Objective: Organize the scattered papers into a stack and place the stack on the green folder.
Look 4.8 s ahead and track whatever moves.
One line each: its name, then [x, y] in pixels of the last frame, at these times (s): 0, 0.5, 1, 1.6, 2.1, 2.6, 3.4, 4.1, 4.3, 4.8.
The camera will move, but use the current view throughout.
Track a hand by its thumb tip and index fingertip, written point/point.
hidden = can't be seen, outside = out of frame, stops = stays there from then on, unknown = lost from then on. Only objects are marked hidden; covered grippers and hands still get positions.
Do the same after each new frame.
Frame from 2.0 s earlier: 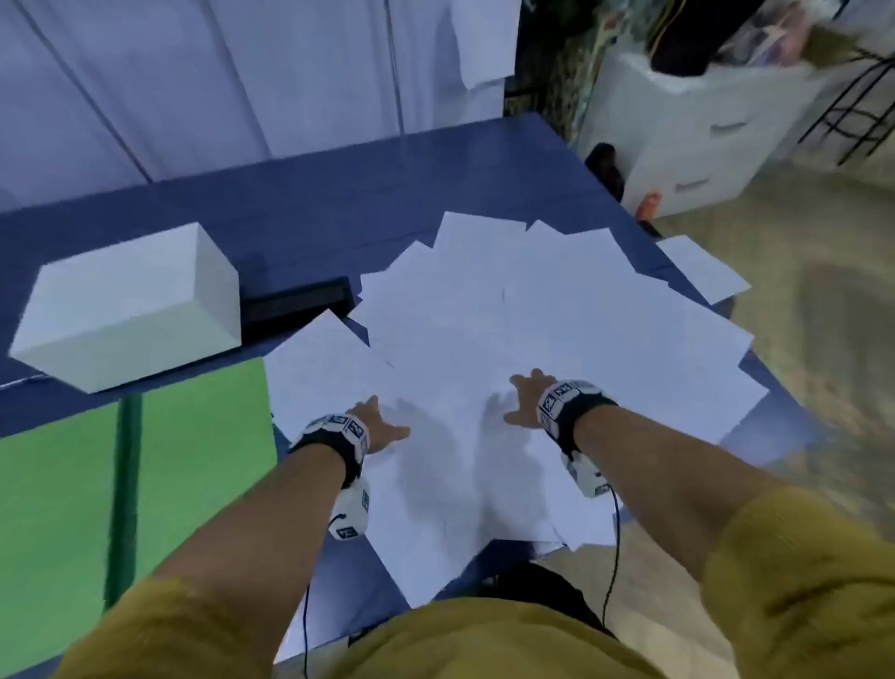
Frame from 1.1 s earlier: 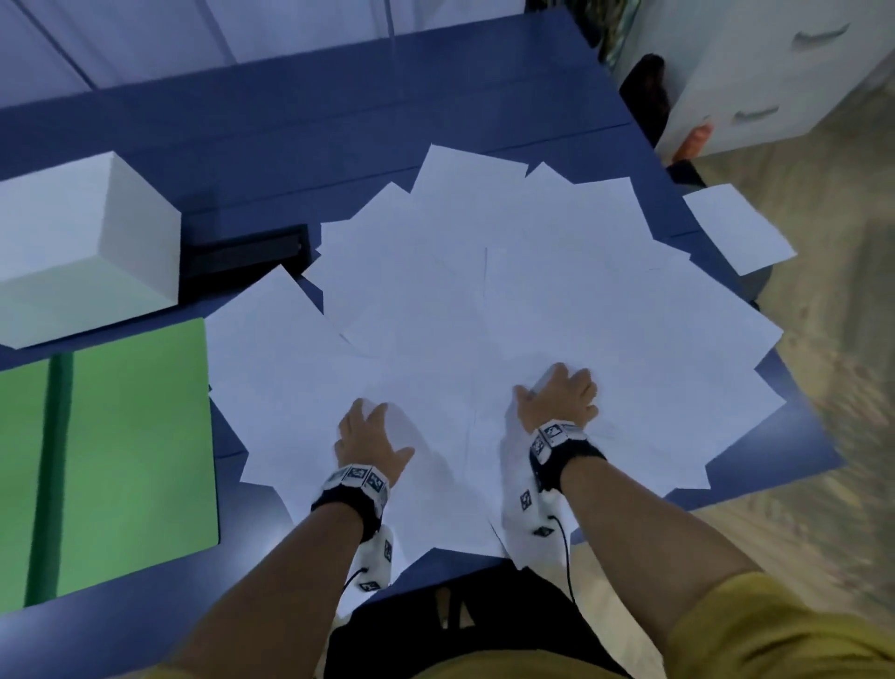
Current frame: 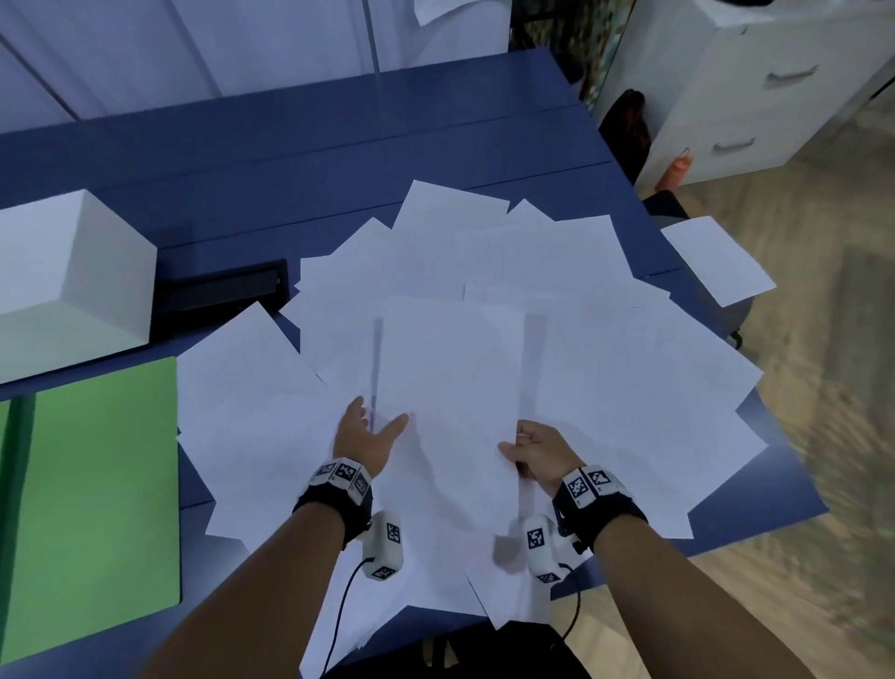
stack of white papers: [447, 406] [387, 436] [402, 431] [452, 406] [432, 419] [435, 432] [474, 419] [445, 398] [441, 379] [439, 352]
left hand: [406, 414]/[362, 397] [364, 442]/[356, 450] [375, 442]/[370, 450] [405, 401]/[403, 403] [391, 411]/[362, 401] [390, 423]/[377, 418] [430, 404]/[427, 402] [382, 376]/[361, 351] [379, 364]/[371, 349] [382, 386]/[375, 368]
right hand: [497, 450]/[499, 449] [532, 373]/[560, 363] [543, 372]/[590, 363] [507, 399]/[494, 390] [516, 386]/[506, 382] [527, 345]/[543, 304] [485, 332]/[487, 339] [495, 338]/[509, 332] [472, 387]/[473, 371] [483, 368]/[482, 348]

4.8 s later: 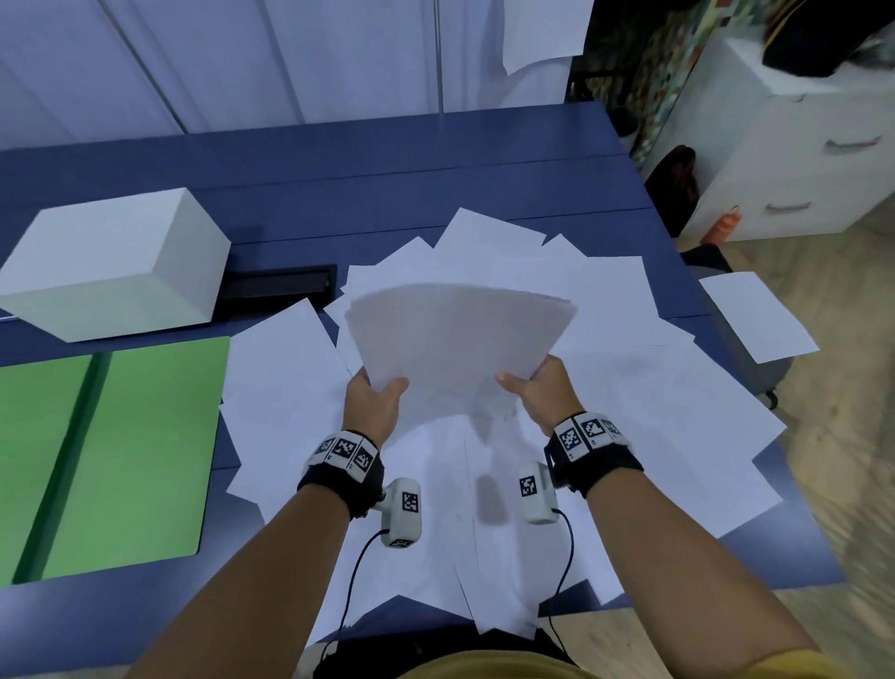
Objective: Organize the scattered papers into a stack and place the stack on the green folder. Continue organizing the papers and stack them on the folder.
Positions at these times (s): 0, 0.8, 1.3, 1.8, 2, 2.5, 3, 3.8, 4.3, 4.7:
stack of white papers: [456, 347] [427, 371] [333, 362] outside outside outside outside [156, 516] stops
left hand: [403, 378]/[399, 362] [389, 394]/[387, 369] [362, 374]/[364, 366] [154, 494]/[142, 482] [86, 544]/[72, 533] [56, 568]/[52, 555] [121, 523]/[100, 506] [397, 481]/[369, 442] [472, 457]/[443, 437] [436, 443]/[434, 442]
right hand: [497, 376]/[498, 358] [499, 382]/[495, 370] [483, 364]/[478, 363] [297, 469]/[300, 474] [238, 516]/[238, 514] [210, 538]/[211, 528] [278, 483]/[298, 470] [552, 461]/[609, 449] [519, 457]/[558, 446] [536, 445]/[551, 439]

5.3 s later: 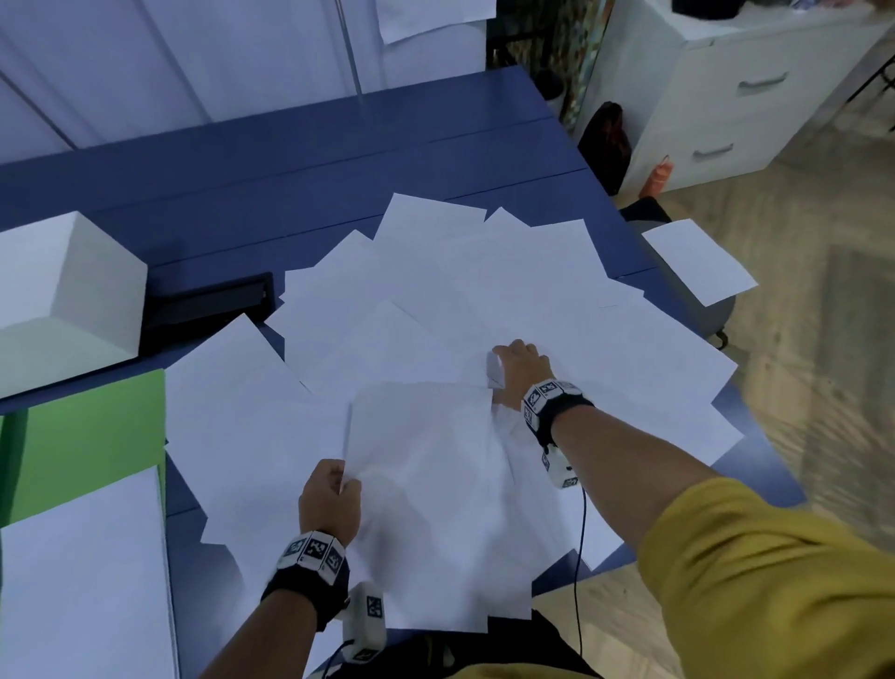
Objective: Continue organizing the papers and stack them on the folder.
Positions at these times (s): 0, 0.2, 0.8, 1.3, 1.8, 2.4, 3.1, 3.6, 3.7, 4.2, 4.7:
stack of white papers: [422, 501] [416, 499] [426, 449] [431, 456] [438, 471] [437, 449] [423, 470] [369, 491] [367, 490] [375, 480] [413, 416]
left hand: [349, 484]/[353, 477] [346, 488]/[350, 479] [348, 463]/[355, 460] [367, 450]/[364, 443] [380, 454]/[377, 455] [392, 443]/[378, 449] [383, 432]/[375, 433] [334, 477]/[334, 473] [337, 476]/[336, 473] [341, 458]/[339, 460] [377, 405]/[384, 391]
right hand: [491, 398]/[498, 354] [486, 389]/[498, 374] [512, 404]/[509, 382] [508, 484]/[480, 465] [501, 485]/[478, 474] [478, 438]/[471, 427] [467, 440]/[466, 433] [456, 381]/[488, 364] [454, 380]/[488, 362] [479, 372]/[474, 373] [479, 366]/[472, 367]

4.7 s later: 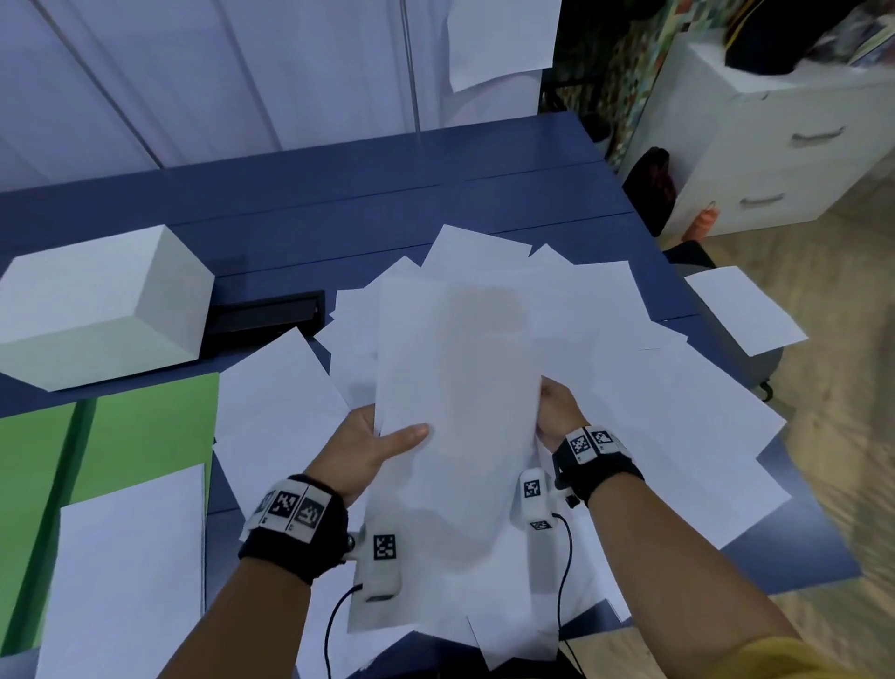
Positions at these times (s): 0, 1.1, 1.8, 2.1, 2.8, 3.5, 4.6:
stack of white papers: [454, 441] [455, 452] [441, 327] [440, 377] [455, 357] [286, 467] [144, 601]
left hand: [425, 427]/[431, 414] [410, 417]/[404, 413] [400, 352]/[381, 336] [412, 392]/[389, 382] [402, 400]/[386, 388] [195, 490]/[194, 486] [60, 639]/[42, 641]
right hand: [519, 398]/[513, 398] [538, 364]/[509, 394] [497, 356]/[504, 334] [487, 387]/[487, 371] [497, 391]/[499, 381] [348, 462]/[359, 466] [192, 588]/[215, 561]

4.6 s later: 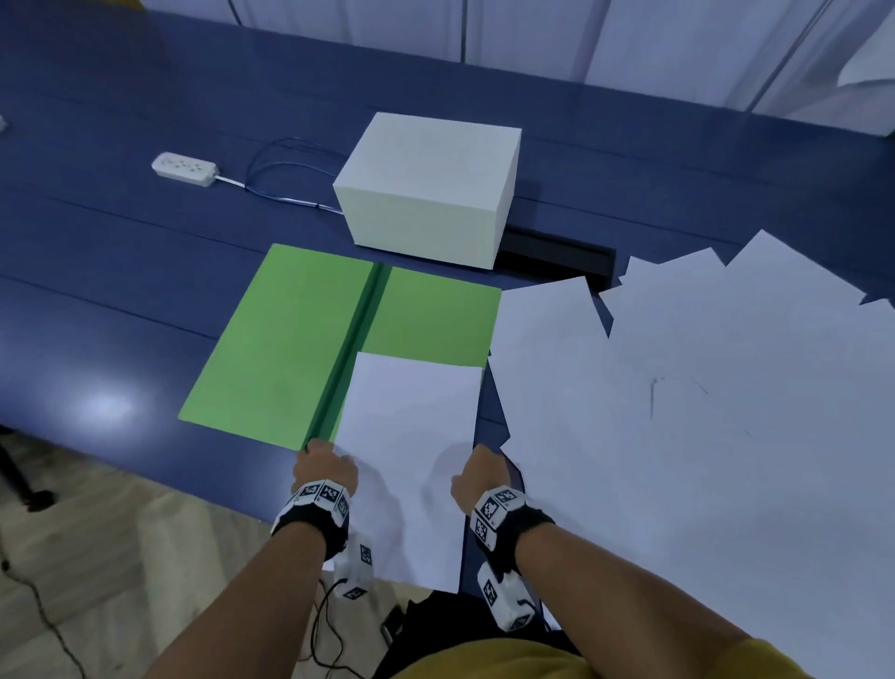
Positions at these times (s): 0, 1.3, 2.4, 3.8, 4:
stack of white papers: hidden hidden [792, 510] [725, 417] [673, 412]
left hand: [341, 459]/[324, 452] [513, 431]/[506, 412] [750, 467]/[739, 406] [657, 411]/[650, 418] [622, 427]/[592, 428]
right hand: [461, 475]/[475, 460] [754, 510]/[787, 508] [845, 487]/[851, 486] [778, 532]/[806, 546] [835, 560]/[861, 577]

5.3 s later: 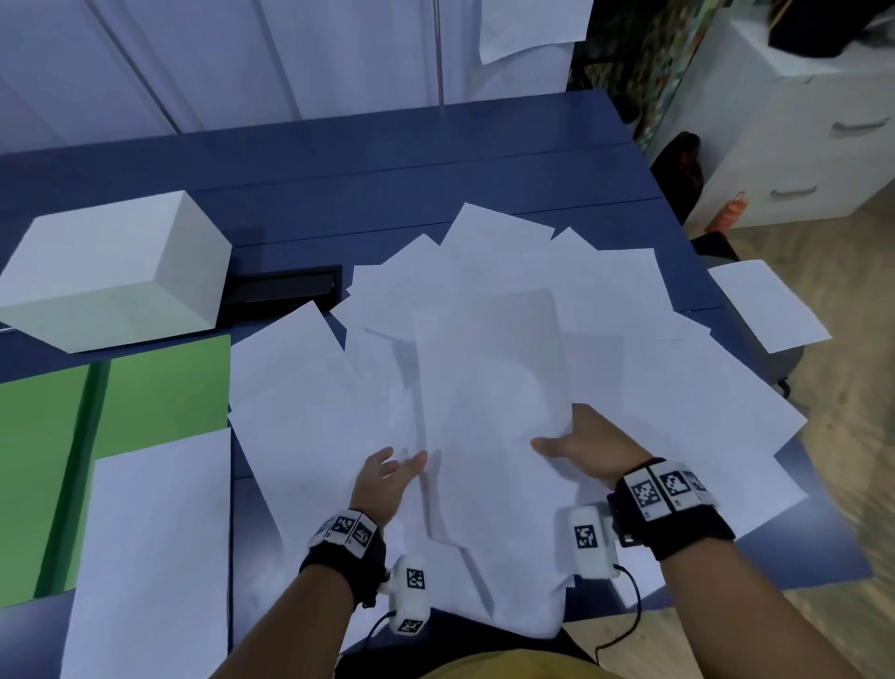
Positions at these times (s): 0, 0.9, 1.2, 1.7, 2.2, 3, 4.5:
stack of white papers: [495, 427] [423, 475] [416, 479] [425, 476] [430, 464] [417, 463] [468, 327]
single white paper sheet: hidden hidden hidden [576, 378] [524, 276] [483, 447] hidden
left hand: [427, 451]/[395, 452] [373, 466]/[362, 451] [371, 471]/[365, 454] [378, 468]/[372, 450] [376, 452]/[367, 456] [381, 442]/[381, 445] [423, 355]/[406, 331]
right hand: [529, 441]/[524, 426] [497, 407]/[526, 391] [509, 376]/[545, 372] [524, 377]/[532, 374] [609, 276]/[606, 273] [531, 392]/[528, 393] [526, 346]/[529, 325]

